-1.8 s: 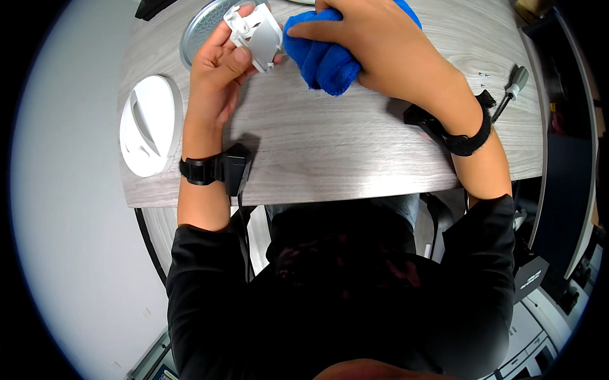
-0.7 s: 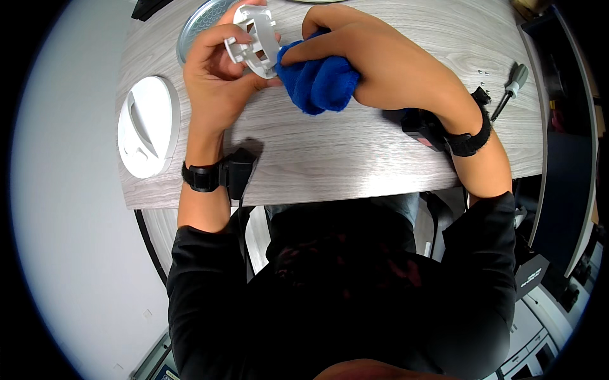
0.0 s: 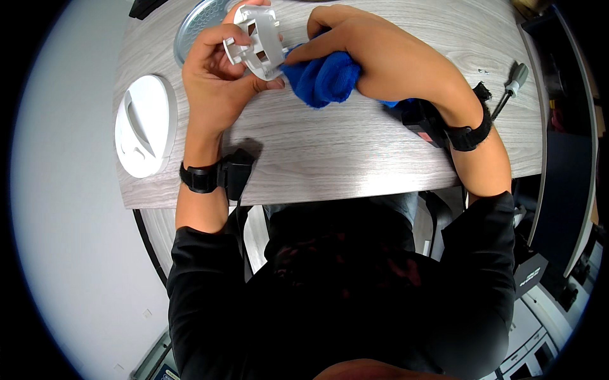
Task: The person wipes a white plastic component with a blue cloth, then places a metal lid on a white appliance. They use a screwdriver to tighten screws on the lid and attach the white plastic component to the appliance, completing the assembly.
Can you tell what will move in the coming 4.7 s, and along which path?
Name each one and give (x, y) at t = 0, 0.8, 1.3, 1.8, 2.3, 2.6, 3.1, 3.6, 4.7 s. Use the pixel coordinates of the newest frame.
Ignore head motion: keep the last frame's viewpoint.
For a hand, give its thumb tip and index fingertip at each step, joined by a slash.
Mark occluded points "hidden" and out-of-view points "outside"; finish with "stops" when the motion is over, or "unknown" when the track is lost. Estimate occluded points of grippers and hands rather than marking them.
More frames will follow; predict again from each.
white plastic component: (257, 42) (259, 36) (274, 52) (273, 51) (273, 53) (283, 52) (271, 46) (267, 34) (267, 49)
blue cloth: (323, 74) (331, 52) (321, 62) (317, 62) (315, 53) (317, 53) (314, 57) (316, 64) (319, 64)
left hand: (276, 84)/(249, 40) (242, 56)/(246, 6) (285, 85)/(272, 15) (288, 78)/(284, 16) (264, 60)/(279, 17) (283, 62)/(289, 26) (281, 65)/(276, 20) (278, 77)/(257, 15) (264, 68)/(278, 22)
right hand: (337, 65)/(291, 63) (347, 47)/(302, 18) (334, 51)/(302, 40) (331, 46)/(297, 38) (326, 34)/(296, 25) (326, 33)/(299, 25) (336, 45)/(296, 25) (329, 62)/(281, 36) (330, 63)/(285, 38)

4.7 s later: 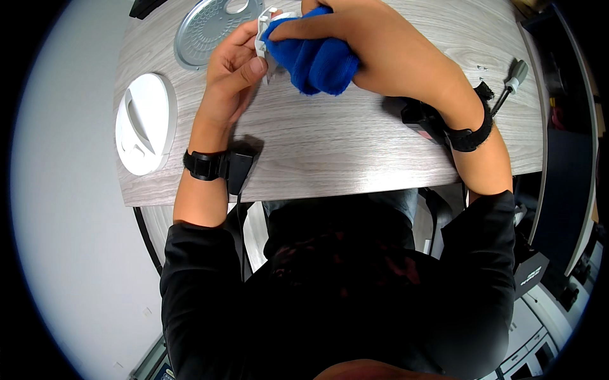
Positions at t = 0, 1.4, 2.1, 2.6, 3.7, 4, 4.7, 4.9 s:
blue cloth: (316, 59) (314, 52) (308, 57) (311, 54) (313, 55) (319, 46) (311, 67) (320, 49)
left hand: (262, 64)/(276, 19) (260, 63)/(279, 24) (267, 56)/(283, 26) (278, 74)/(276, 19) (263, 64)/(265, 21) (265, 64)/(268, 16) (267, 66)/(278, 21) (245, 61)/(262, 14)
right hand: (327, 58)/(282, 34) (335, 45)/(291, 15) (326, 49)/(285, 16) (335, 54)/(295, 21) (332, 46)/(290, 13) (336, 41)/(299, 12) (326, 58)/(291, 36) (335, 44)/(301, 22)

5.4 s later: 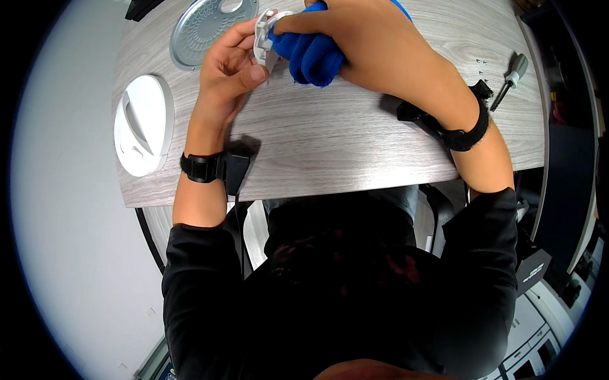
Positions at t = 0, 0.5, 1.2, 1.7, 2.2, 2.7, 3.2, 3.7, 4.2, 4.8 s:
white plastic component: (265, 43) (261, 42) (244, 39) (256, 44) (256, 44) (256, 42) (254, 44) (259, 45) (245, 45) (254, 24)
blue cloth: (310, 52) (317, 44) (312, 47) (311, 53) (311, 66) (315, 58) (307, 77) (310, 82) (308, 53) (317, 38)
left hand: (261, 71)/(268, 15) (241, 58)/(268, 15) (187, 34)/(238, 10) (207, 31)/(253, 18) (208, 32)/(252, 24) (209, 30)/(251, 22) (204, 33)/(246, 25) (217, 33)/(256, 23) (220, 28)/(262, 18) (219, 31)/(243, 9)
right hand: (326, 44)/(289, 27) (334, 37)/(299, 20) (325, 27)/(295, 17) (317, 33)/(297, 23) (316, 50)/(304, 44) (319, 40)/(296, 34) (309, 59)/(297, 50) (311, 59)/(292, 54) (327, 45)/(280, 22) (329, 28)/(298, 8)

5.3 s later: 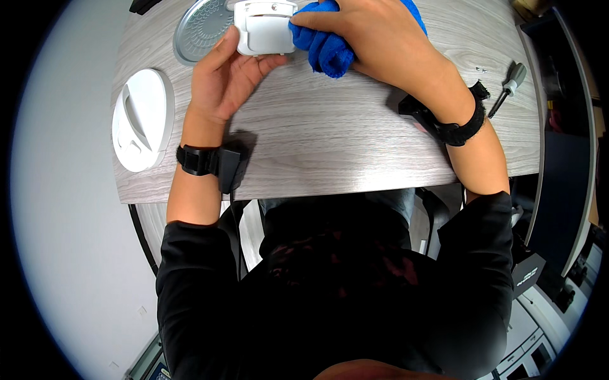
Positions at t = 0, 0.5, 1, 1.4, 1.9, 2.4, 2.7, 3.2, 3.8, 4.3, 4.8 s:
white plastic component: (265, 28) (257, 28) (262, 32) (263, 32) (267, 33) (284, 39) (267, 36) (271, 46) (266, 42) (260, 37) (265, 41)
blue cloth: (325, 44) (324, 43) (324, 59) (326, 55) (318, 62) (317, 78) (317, 61) (318, 66) (325, 61) (315, 51) (315, 60)
left hand: (224, 30)/(264, 13) (203, 24)/(267, 5) (206, 30)/(264, 11) (210, 31)/(267, 13) (228, 32)/(273, 13) (262, 44)/(277, 18) (262, 54)/(258, 5) (275, 82)/outside (264, 69)/(263, 5) (268, 65)/(254, 5) (265, 68)/(266, 14)
right hand: (335, 31)/(308, 18) (332, 26)/(303, 14) (332, 44)/(298, 34) (340, 43)/(302, 32) (323, 42)/(301, 35) (321, 54)/(304, 51) (329, 44)/(305, 35) (330, 53)/(296, 43) (339, 49)/(304, 41) (333, 49)/(298, 27) (325, 47)/(299, 36)

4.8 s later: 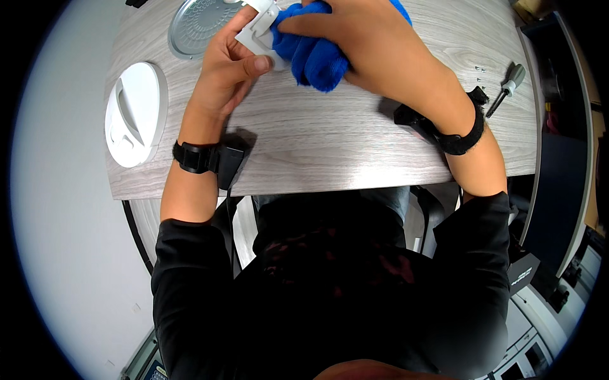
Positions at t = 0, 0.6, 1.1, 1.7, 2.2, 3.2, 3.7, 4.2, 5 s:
white plastic component: (262, 34) (263, 30) (268, 37) (264, 34) (272, 42) (260, 35) (257, 24) (258, 30) (256, 20)
blue cloth: (312, 53) (322, 31) (320, 32) (315, 31) (318, 31) (306, 57) (307, 55) (317, 63) (299, 73)
left hand: (261, 61)/(263, 6) (257, 48)/(268, 8) (260, 58)/(263, 12) (261, 59)/(272, 7) (273, 70)/(283, 6) (246, 44)/(279, 18) (260, 47)/(264, 8) (233, 47)/(265, 11) (220, 23)/(269, 11)
right hand: (323, 40)/(297, 28) (339, 31)/(303, 10) (333, 28)/(305, 5) (333, 30)/outside (326, 29)/outside (316, 33)/(284, 20) (314, 55)/(276, 17) (323, 49)/(286, 31) (302, 56)/(279, 43)

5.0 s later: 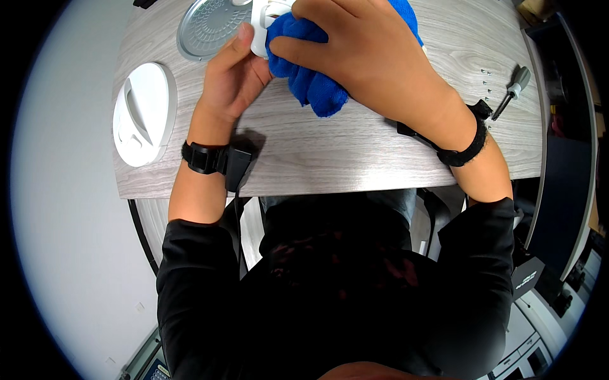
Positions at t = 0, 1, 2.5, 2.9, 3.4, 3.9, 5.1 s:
white plastic component: (266, 23) (263, 29) (266, 25) (280, 53) (278, 15) (280, 21) (268, 31)
blue cloth: (309, 76) (312, 67) (318, 59) (317, 56) (316, 66) (317, 76) (320, 83)
left hand: (231, 25)/(279, 14) (235, 33)/(279, 23) (248, 30)/(264, 11) (269, 42)/(279, 21) (267, 32)/(292, 22) (250, 32)/(268, 27) (236, 17)/(270, 20)
right hand: (312, 59)/(290, 46) (318, 43)/(285, 29) (333, 53)/(306, 37) (328, 37)/(295, 18) (327, 42)/(295, 31) (319, 56)/(298, 42) (319, 67)/(295, 67)

